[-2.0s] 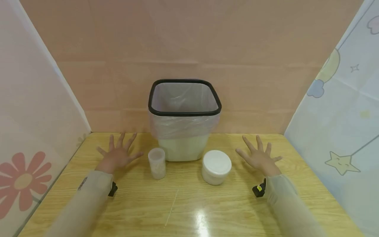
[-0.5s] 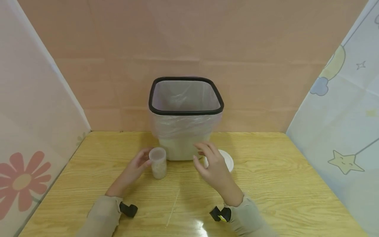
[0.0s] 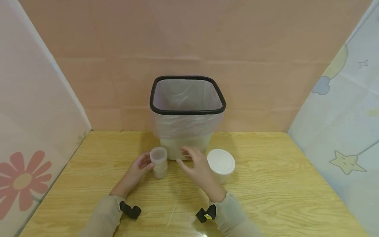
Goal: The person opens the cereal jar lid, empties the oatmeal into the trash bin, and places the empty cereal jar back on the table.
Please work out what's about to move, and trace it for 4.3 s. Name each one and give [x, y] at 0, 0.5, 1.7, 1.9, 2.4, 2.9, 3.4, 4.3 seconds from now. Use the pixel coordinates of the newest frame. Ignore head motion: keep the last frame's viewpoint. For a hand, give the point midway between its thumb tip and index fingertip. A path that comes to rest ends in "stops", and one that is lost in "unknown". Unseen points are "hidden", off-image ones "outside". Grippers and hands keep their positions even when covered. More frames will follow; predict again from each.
right hand: [181, 155] [171, 155] [164, 156] stops

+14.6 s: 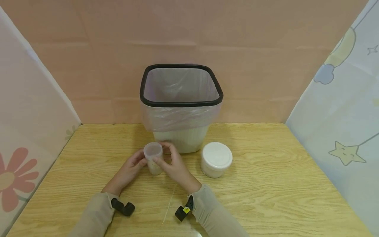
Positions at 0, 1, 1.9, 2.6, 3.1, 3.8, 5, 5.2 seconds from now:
translucent round jar lid: [153, 149] [153, 149] [154, 148] [163, 147] [169, 148] [172, 161] [174, 169] [174, 170]
right hand: [157, 151] [156, 151] [157, 148] [167, 147] [170, 149] [173, 162] [173, 172] [173, 172]

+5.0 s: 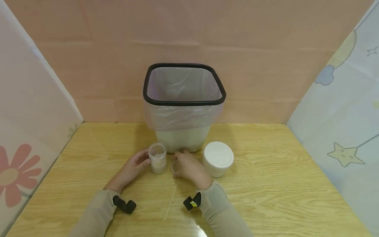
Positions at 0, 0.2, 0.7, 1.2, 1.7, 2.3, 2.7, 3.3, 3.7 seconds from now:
clear plastic oatmeal jar: [158, 159] [158, 159] [158, 159] [158, 159] [158, 159] [158, 159] [159, 158] [160, 154] [164, 145]
left hand: [154, 156] [154, 156] [154, 157] [154, 157] [154, 157] [154, 156] [155, 154] [154, 150] [155, 146]
right hand: [175, 171] [175, 171] [175, 172] [173, 167] [165, 162] [163, 162] [163, 160] [163, 156] [169, 144]

